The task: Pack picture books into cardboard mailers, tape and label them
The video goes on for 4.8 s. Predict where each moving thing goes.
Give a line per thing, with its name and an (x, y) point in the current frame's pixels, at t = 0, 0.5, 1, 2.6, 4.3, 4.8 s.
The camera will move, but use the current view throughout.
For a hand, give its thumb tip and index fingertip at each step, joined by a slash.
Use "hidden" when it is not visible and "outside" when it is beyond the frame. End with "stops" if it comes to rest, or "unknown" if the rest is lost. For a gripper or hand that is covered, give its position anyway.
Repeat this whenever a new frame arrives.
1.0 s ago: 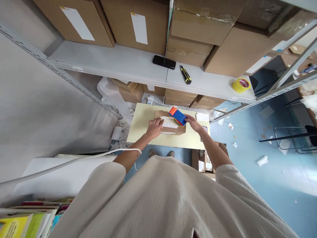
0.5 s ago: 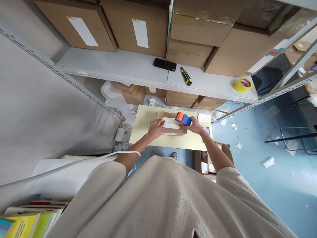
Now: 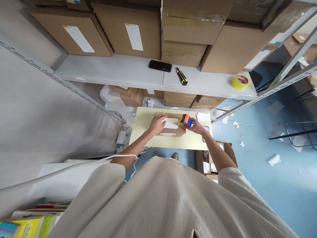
left hand: (165, 121)/(169, 118) (178, 120)/(181, 115) (175, 120)/(177, 116) unknown

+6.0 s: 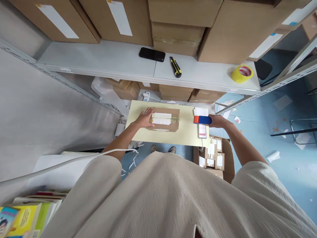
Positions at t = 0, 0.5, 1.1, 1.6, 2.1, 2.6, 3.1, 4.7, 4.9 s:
blue and orange tape dispenser: (203, 120) (189, 122) (184, 121) (188, 123) (192, 124) (191, 127) stops
flat cardboard mailer with white labels: (163, 120) (163, 120) (163, 120) (163, 120) (164, 120) (163, 120) (163, 119) (157, 115) (156, 114)
left hand: (155, 126)/(154, 109) (155, 127)/(155, 110) (155, 127)/(156, 110) (154, 127)/(156, 111) (155, 127)/(156, 111) (154, 127)/(153, 115) (154, 129)/(153, 118) stops
right hand: (210, 126)/(209, 121) (194, 127)/(193, 122) (188, 127)/(187, 122) unknown

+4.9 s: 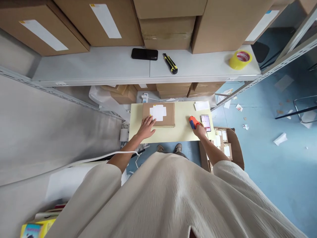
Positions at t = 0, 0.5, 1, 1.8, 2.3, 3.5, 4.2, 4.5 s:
blue and orange tape dispenser: (194, 122) (191, 116) (167, 112) (168, 115) (169, 116) (187, 119) (189, 127) (188, 129)
left hand: (155, 130)/(157, 119) (156, 129)/(157, 119) (157, 129)/(158, 119) (160, 111)/(159, 108) (162, 113)/(160, 112) (166, 107)/(165, 105) (177, 112)/(180, 103) (176, 114)/(180, 109)
right hand: (193, 128)/(195, 127) (195, 121)/(194, 119) (169, 120)/(173, 113) (172, 123)/(175, 114) (172, 123)/(176, 115) (185, 126)/(191, 122) (185, 134)/(188, 132) (183, 136)/(187, 134)

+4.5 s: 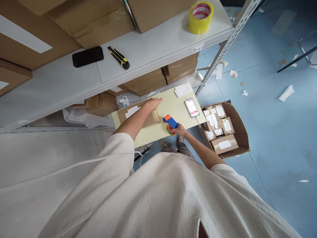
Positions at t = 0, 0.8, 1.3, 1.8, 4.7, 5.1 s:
flat cardboard mailer with white labels: (140, 116) (140, 116) (138, 118) (139, 116) (134, 118) (134, 119)
left hand: (158, 110)/(160, 103) (161, 114)/(160, 111) (156, 118)/(156, 112) (158, 118)/(161, 109) (154, 116)/(155, 107) (152, 110)/(149, 102)
right hand: (171, 131)/(174, 127) (170, 132)/(174, 128) (170, 124)/(172, 123) stops

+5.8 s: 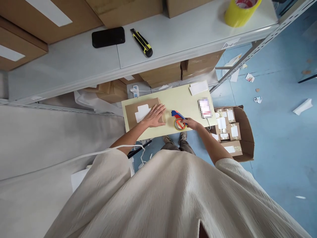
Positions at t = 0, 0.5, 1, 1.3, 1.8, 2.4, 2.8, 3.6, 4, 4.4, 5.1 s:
blue and orange tape dispenser: (178, 118) (178, 120) (178, 120) (177, 120) (175, 113) (181, 120) (180, 117) (178, 114) (175, 116) (172, 116) (173, 112)
flat cardboard mailer with white labels: (145, 114) (142, 112) (146, 113) (146, 114) (147, 110) (148, 109) (148, 109) (144, 113) stops
left hand: (165, 122)/(166, 107) (164, 107)/(158, 93) (161, 103)/(156, 91) (159, 123)/(164, 112) (160, 114)/(163, 102) (164, 106)/(160, 95) (167, 113)/(164, 100) (158, 100)/(149, 94) (158, 101)/(149, 94) stops

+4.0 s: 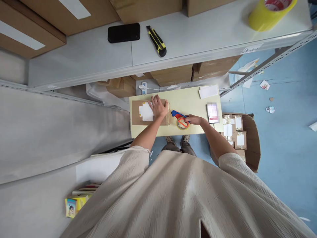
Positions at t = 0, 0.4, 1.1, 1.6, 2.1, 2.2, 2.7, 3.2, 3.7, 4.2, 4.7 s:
blue and orange tape dispenser: (181, 119) (178, 118) (179, 114) (179, 113) (179, 112) (179, 112) (186, 121) (195, 109) (196, 42) (194, 42) (194, 42)
left hand: (166, 101)/(157, 93) (166, 101)/(158, 94) (166, 101)/(159, 94) (166, 101)/(159, 95) (167, 101)/(160, 95) (166, 101)/(160, 95) (167, 101)/(159, 95) (162, 103)/(160, 95) (152, 112)/(152, 103) (141, 116)/(140, 107) (138, 110)/(134, 103)
right hand: (182, 123)/(183, 121) (181, 122)/(180, 118) (182, 117)/(182, 112) (178, 112)/(179, 108) (182, 116)/(183, 112) (180, 118)/(182, 114) (188, 126)/(190, 122) (196, 111)/(200, 112) (201, 49)/(204, 39) (186, 71)/(186, 60) unknown

